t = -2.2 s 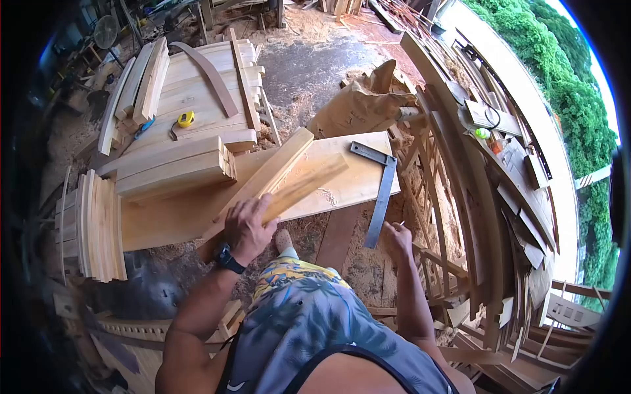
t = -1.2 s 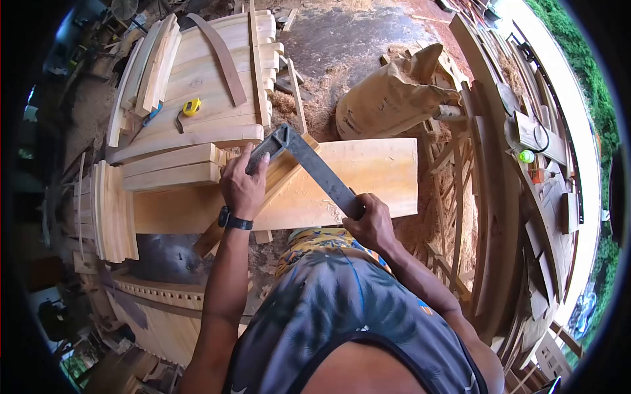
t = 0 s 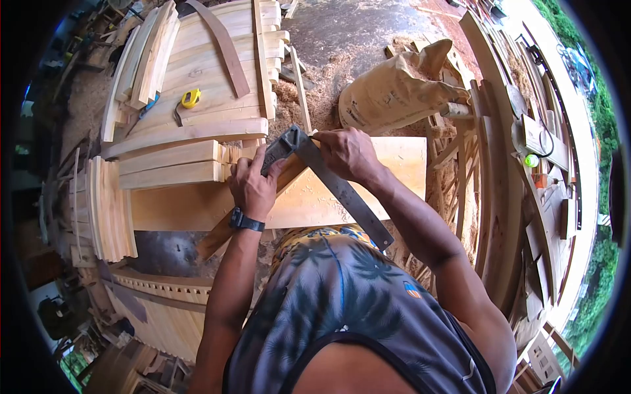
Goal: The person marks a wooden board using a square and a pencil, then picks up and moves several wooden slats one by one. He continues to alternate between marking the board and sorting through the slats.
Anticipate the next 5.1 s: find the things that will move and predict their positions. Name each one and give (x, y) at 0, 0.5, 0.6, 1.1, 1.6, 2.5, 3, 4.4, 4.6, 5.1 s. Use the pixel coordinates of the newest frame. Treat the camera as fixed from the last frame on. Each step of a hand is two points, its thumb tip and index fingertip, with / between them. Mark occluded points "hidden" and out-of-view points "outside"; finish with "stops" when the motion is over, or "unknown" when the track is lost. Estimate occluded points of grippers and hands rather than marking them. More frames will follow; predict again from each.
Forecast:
metal try square: (319, 165) (320, 161) (317, 159) (385, 92) (357, 106) (323, 162) (318, 166) (318, 162) (344, 143) (387, 84)
pencil: (314, 137) hidden hidden hidden hidden hidden (358, 183) hidden hidden hidden
yellowish wooden slat: (266, 190) (263, 193) (258, 193) (197, 204) (125, 206) stops
pale wooden slat: hidden hidden hidden (269, 198) (269, 198) (269, 198) (279, 183) (276, 183) (273, 185) (125, 200)
left hand: (283, 158)/(262, 144) (282, 161)/(259, 146) (282, 171)/(243, 147) (195, 240)/(175, 232) (136, 227)/(126, 229) (239, 208)/(229, 187) (296, 181)/(286, 149) (294, 181)/(281, 145) (281, 193)/(253, 163) (141, 216)/(121, 218)
right hand: (327, 141)/(320, 137) (351, 189)/(345, 196) (349, 191)/(347, 195) (384, 146)/(380, 149) (352, 159)/(350, 162) (340, 199)/(343, 193) (361, 184)/(358, 181) (344, 184)/(342, 185) (364, 163)/(363, 164) (393, 122)/(390, 119)

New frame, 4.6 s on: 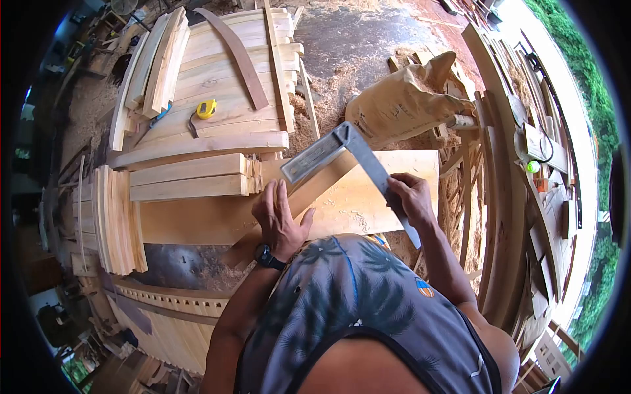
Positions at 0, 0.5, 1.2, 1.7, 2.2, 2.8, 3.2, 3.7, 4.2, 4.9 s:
metal try square: (366, 158) (400, 103) (372, 138) (351, 161) (338, 173) (342, 173) (342, 172) (341, 171) (397, 120) (369, 138)
pencil: hidden hidden hidden hidden hidden (353, 156) (341, 151) hidden hidden hidden
pale wooden slat: (301, 199) (142, 214) (132, 217) (135, 223) (135, 223) (135, 223) (135, 223) (135, 223) (135, 223) hidden
pale wooden slat: hidden (289, 212) (289, 212) (289, 212) (298, 196) (306, 189) (306, 190) (304, 189) (269, 226) (131, 223)
left hand: (310, 207)/(285, 177) (162, 230)/(138, 232) (134, 217)/(122, 215) (121, 221)/(118, 218) (323, 183)/(306, 159) (325, 186)/(310, 160) (327, 187)/(311, 160) (322, 188)/(302, 162) (266, 247)/(242, 236) (133, 223)/(120, 222)
right hand: (389, 176)/(386, 178) (417, 138)/(412, 136) (394, 173)/(391, 174) (371, 192)/(371, 186) (366, 196)/(365, 191) (363, 163)/(356, 152) (355, 158)/(343, 154) (377, 191)/(366, 188) (416, 149)/(411, 143) (385, 171)/(381, 165)

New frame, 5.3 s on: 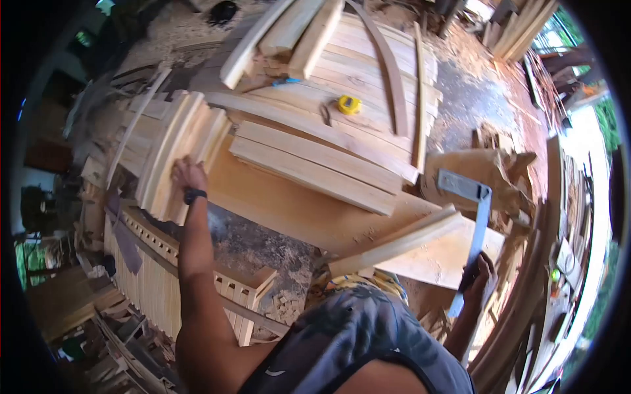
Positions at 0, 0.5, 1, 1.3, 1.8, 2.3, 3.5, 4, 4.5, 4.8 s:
metal try square: (481, 222) (453, 232) (451, 234) (448, 235) (449, 234) (450, 236) (511, 218) (488, 226) (464, 240) (452, 233)
pencil: hidden hidden (460, 253) (471, 239) (466, 222) (460, 216) hidden hidden hidden hidden
pale wooden slat: (396, 247) (396, 247) (404, 236) (403, 237) (402, 237) (403, 237) (275, 177) (198, 164) (202, 172) (202, 172)
left hand: (199, 160)/(186, 158) (429, 249)/(430, 223) (434, 239)/(438, 210) (432, 237)/(439, 211) (432, 236)/(440, 210) (433, 238)/(440, 211) (296, 221)/(266, 198) (198, 160)/(191, 147) (322, 211)/(320, 202) (435, 224)/(437, 209)
right hand: (482, 254)/(479, 247) (462, 256)/(459, 250) (464, 258)/(459, 250) (476, 242)/(470, 236) (470, 226)/(466, 218) (465, 222)/(459, 217) (507, 244)/(505, 237) (489, 256)/(486, 247) (466, 268)/(468, 256) (458, 254)/(456, 241)

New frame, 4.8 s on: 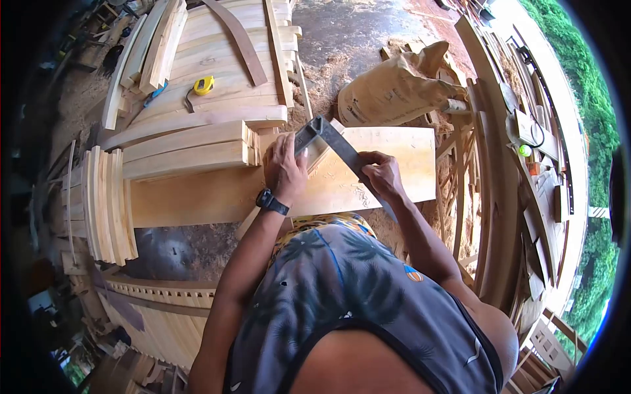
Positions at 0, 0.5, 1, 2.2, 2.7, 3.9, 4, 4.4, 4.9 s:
metal try square: (340, 147) (338, 146) (339, 147) (341, 146) (389, 106) (386, 104) (388, 109) (366, 126) (335, 149)
pencil: hidden (360, 152) (347, 128) hidden hidden hidden hidden hidden hidden
pale wooden slat: (293, 177) (293, 171) (293, 171) (282, 182) (294, 176) (120, 207) (117, 203) (123, 208) (123, 208)
left hand: (306, 147)/(298, 131) (305, 139)/(293, 128) (310, 140)/(293, 128) (306, 145)/(289, 133) (302, 188)/(287, 167) (114, 208)/(99, 202) (115, 203)/(98, 202) (262, 193)/(255, 183) (309, 143)/(294, 134)
right hand: (366, 167)/(359, 154) (366, 155)/(359, 149) (353, 130)/(349, 126) (363, 156)/(359, 162) (412, 125)/(404, 129) (407, 141)/(400, 145) (409, 144)/(403, 142) (384, 146)/(381, 145) (361, 163)/(359, 159)

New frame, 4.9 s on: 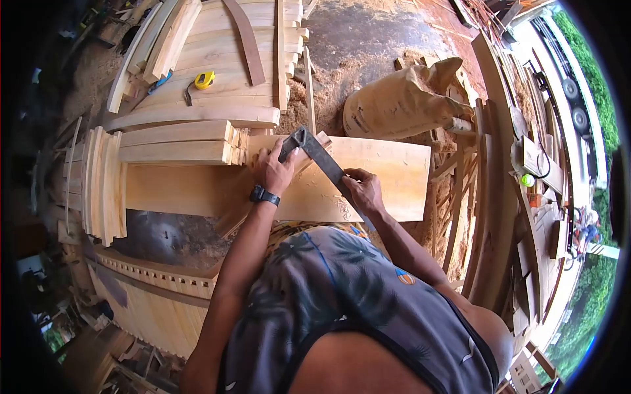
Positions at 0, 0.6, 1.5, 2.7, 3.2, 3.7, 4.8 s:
metal try square: (320, 158) (324, 160) (324, 161) (379, 95) (366, 124) (360, 157) (322, 164)
pencil: hidden (338, 140) hidden hidden hidden hidden (344, 156)
thin wooden slat: (276, 181) (275, 180) (276, 179) (118, 174) (104, 184) (109, 187) (109, 187)
left hand: (295, 149)/(282, 138) (296, 150)/(283, 136) (297, 150)/(284, 137) (116, 211)/(103, 200) (104, 186)/(95, 182) (128, 179)/(124, 172) (300, 153)/(285, 140)
right hand: (346, 174)/(346, 170) (347, 146)/(340, 139) (347, 159)/(342, 159) (393, 141)/(386, 146) (370, 180)/(376, 156) (365, 183)/(372, 168) (350, 158)/(342, 152)

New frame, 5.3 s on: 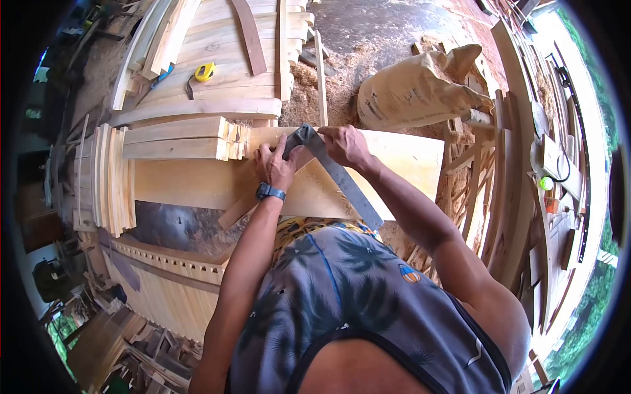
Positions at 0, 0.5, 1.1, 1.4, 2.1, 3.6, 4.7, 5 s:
metal try square: (326, 158) (325, 157) (335, 139) (404, 127) (344, 172) (302, 119) (312, 153) (348, 156)
pinkish wooden slat: (273, 180) (277, 178) (275, 179) (236, 210) (110, 179) (114, 183) stops
stack of pale wooden slats: (172, 150) (172, 150) (172, 150) (172, 150) (172, 150) (192, 163) (213, 191) (239, 188)
left hand: (300, 145)/(286, 133) (300, 145)/(286, 134) (278, 187)/(255, 172) (220, 233)/(199, 218) (107, 183)/(96, 182) (141, 181)/(161, 177) (156, 187)/(174, 181) (169, 185)/(187, 175)
right hand: (326, 133)/(321, 131) (353, 154)/(347, 155) (351, 171)/(354, 150) (400, 170)/(408, 150) (327, 220)/(345, 200) (286, 160)/(294, 145) (293, 184)/(304, 182) (323, 185)/(333, 179)

